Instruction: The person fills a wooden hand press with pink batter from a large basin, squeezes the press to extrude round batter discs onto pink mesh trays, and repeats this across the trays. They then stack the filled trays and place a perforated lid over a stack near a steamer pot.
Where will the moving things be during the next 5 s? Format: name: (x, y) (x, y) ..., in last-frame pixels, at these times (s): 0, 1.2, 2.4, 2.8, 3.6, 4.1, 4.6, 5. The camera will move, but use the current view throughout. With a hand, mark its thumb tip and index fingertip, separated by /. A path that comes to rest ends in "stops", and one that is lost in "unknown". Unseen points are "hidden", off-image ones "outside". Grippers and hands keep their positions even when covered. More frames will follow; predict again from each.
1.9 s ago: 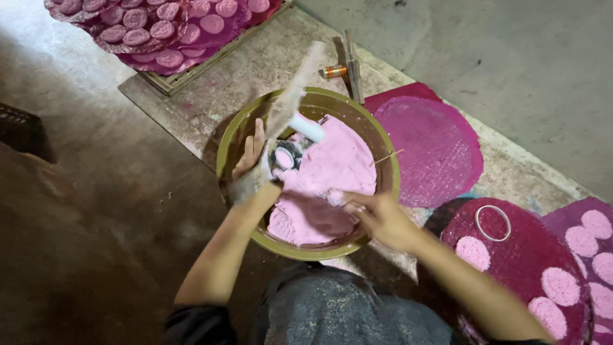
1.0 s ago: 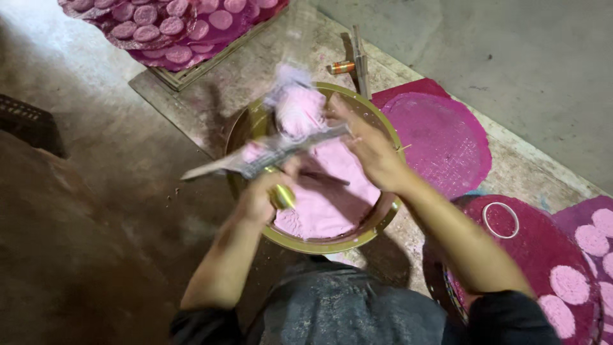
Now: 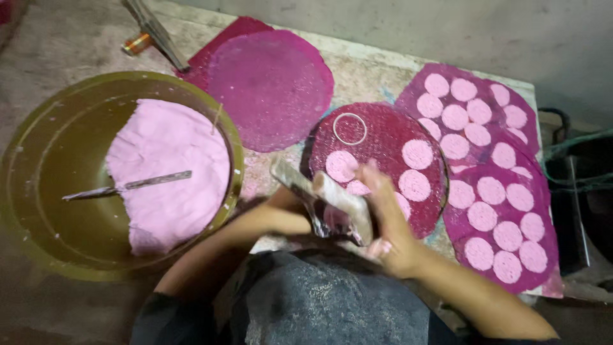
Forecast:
wooden hand press with brass barrel: (330, 209) (484, 182) (354, 164) (365, 155) (362, 155) (370, 154) (494, 196) (530, 237)
white ring mold: (350, 128) (339, 173) hidden (341, 178) (341, 178) (341, 178) (344, 175) (386, 171)
left hand: (335, 232)/(344, 216) (335, 194)/(338, 188) (290, 112)/(302, 116) (308, 105)/(316, 110) (303, 101)/(316, 109) (322, 114)/(332, 115) (342, 197)/(345, 149) (378, 190)/(391, 147)
right hand: (374, 247)/(370, 172) (479, 237)/(443, 202) (382, 173)/(392, 215) (387, 166)/(389, 176) (387, 169)/(396, 203) (398, 177)/(382, 190) (516, 236)/(477, 211) (548, 282)/(499, 243)

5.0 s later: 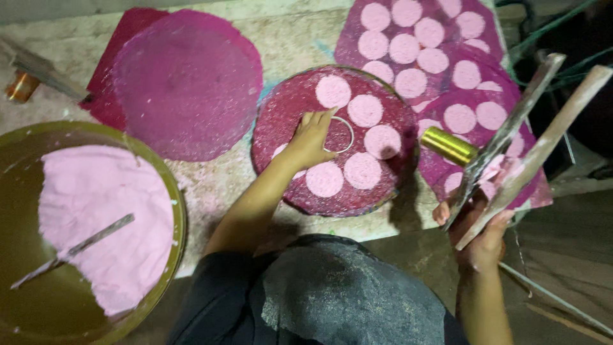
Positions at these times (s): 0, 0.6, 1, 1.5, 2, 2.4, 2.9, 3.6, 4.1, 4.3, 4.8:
wooden hand press with brass barrel: (493, 168) (375, 148) (347, 119) (354, 111) (366, 115) (324, 172) (214, 324) outside outside outside outside
thin flat batter spatula: (74, 251) (74, 251) (74, 251) (74, 251) (74, 251) (74, 251) (74, 251) (76, 234) (104, 221) (95, 225) (135, 238)
left hand: (335, 157)/(334, 107) (298, 65)/(340, 71) (261, 72)/(285, 84) (276, 69)/(294, 82) (289, 74)/(305, 90) (313, 165)/(314, 176) (135, 344)/(171, 319) outside outside outside outside
right hand: (516, 215)/(465, 180) (413, 157)/(401, 187) (375, 123)/(395, 158) (379, 119)/(394, 123) (398, 121)/(409, 127) (379, 204)/(407, 143) (290, 317)/(311, 282) (83, 229)/(66, 232) (94, 230)/(95, 217) (80, 244)/(78, 232) (124, 259)/(119, 247)

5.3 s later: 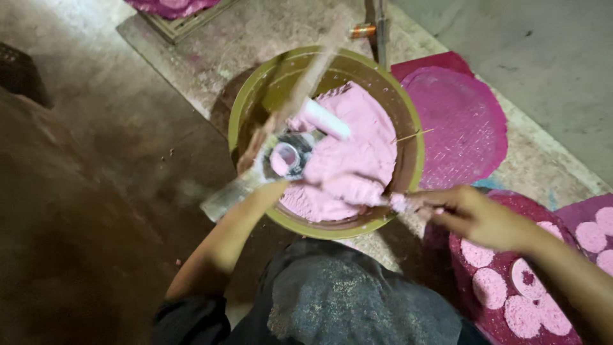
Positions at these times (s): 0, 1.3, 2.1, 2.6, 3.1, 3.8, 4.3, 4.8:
wooden hand press with brass barrel: (284, 151) (316, 153) (290, 119) (278, 110) (294, 111) (238, 100) (409, 217) (500, 325)
thin flat batter spatula: (388, 199) (356, 163) (353, 160) (409, 119) (363, 130) (318, 155) (310, 169) (302, 183)
left hand: (301, 152)/(285, 120) (322, 153)/(319, 122) (305, 126)/(286, 91) (283, 141)/(291, 123) (311, 146)/(312, 131) (269, 126)/(269, 114) (389, 247)/(404, 220) (493, 339)/(499, 322)
right hand: (427, 218)/(400, 203) (404, 186)/(388, 158) (366, 177)/(357, 153) (417, 139)/(410, 114) (372, 146)/(371, 126) (327, 172)/(314, 157) (561, 221)/(519, 157) outside/(566, 330)

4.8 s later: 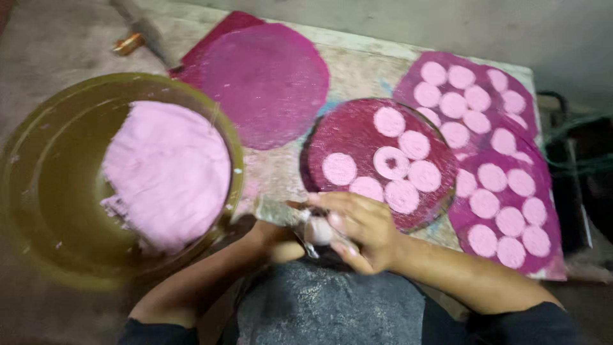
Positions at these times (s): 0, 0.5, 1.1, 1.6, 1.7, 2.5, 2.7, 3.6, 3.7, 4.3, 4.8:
wooden hand press with brass barrel: (318, 230) (437, 176) (424, 147) (426, 153) (441, 164) (528, 205) (520, 202) (403, 138) (397, 127) (388, 121) (373, 127)
white ring mold: (391, 163) (391, 163) (391, 163) (391, 163) (391, 163) (394, 154) (372, 141) (365, 142) stops
thin flat batter spatula: (145, 220) (146, 238) stops
left hand: (333, 240)/(337, 222) (358, 99)/(417, 81) (382, 88)/(389, 92) (383, 81)/(409, 86) (397, 105)/(410, 108) (385, 176)/(397, 135) (367, 162)/(372, 117) (339, 74)/(359, 84) (329, 77)/(344, 85) (329, 83)/(338, 92) (318, 85)/(327, 94)
right hand: (331, 241)/(322, 210) (476, 204)/(428, 221) (451, 168)/(443, 205) (454, 175)/(428, 196) (484, 188)/(442, 199) (553, 247)/(489, 209) (545, 246)/(483, 212) (436, 146)/(419, 177) (427, 134)/(422, 173) (409, 130)/(422, 156) (396, 138)/(405, 164)

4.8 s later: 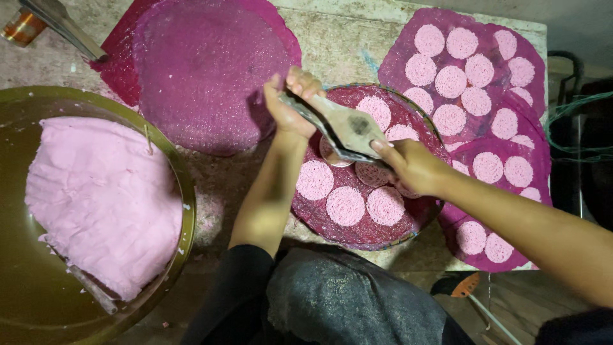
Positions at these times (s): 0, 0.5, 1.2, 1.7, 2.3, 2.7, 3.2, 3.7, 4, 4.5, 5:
wooden hand press with brass barrel: (348, 127) (356, 117) (445, 140) (486, 187) (490, 196) (426, 178) outside outside outside outside outside
white ring mold: (338, 148) (338, 148) (339, 148) (338, 117) (329, 101) stops
thin flat batter spatula: (88, 285) (88, 285) (88, 285) (88, 285) (88, 285) (88, 285) hidden hidden hidden hidden (93, 267)
left hand: (277, 74)/(289, 86) (281, 65)/(297, 76) (337, 172)/(335, 116) (338, 140)/(328, 87) (319, 92)/(315, 79) (368, 170)/(387, 116) outside/(271, 338) outside/(101, 330) outside/(64, 316) outside outside
right hand: (376, 143)/(387, 168) (381, 133)/(390, 146) (460, 197)/(421, 178) (498, 233)/(458, 202) (495, 241)/(457, 215) (434, 236)/(419, 215) outside outside/(218, 333) (39, 217)/outside (88, 242)/(95, 227) (157, 255)/(119, 254)

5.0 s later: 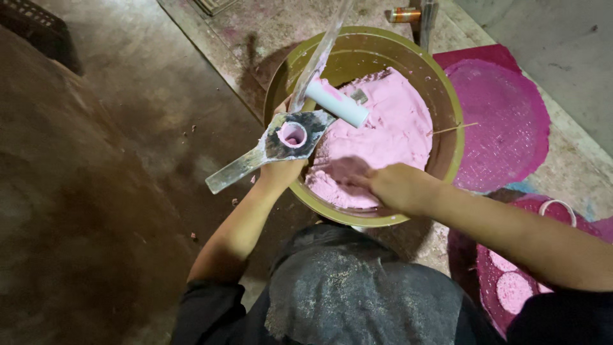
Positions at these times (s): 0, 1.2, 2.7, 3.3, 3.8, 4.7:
wooden hand press with brass barrel: (295, 129) (359, 142) (329, 105) (353, 113) (340, 130) (252, 98)
thin flat batter spatula: (352, 179) hidden (462, 116) (398, 142) (428, 164) (329, 161)
left hand: (319, 129)/(311, 96) (357, 164)/(370, 114) (324, 141)/(336, 124) (363, 152)/(372, 120) (335, 163)/(348, 146) (275, 132)/(279, 123)
right hand: (378, 207)/(352, 183) (412, 177)/(408, 165) (454, 128)/(448, 100) (393, 165)/(391, 139) (432, 175)/(422, 150) (361, 179)/(354, 148)

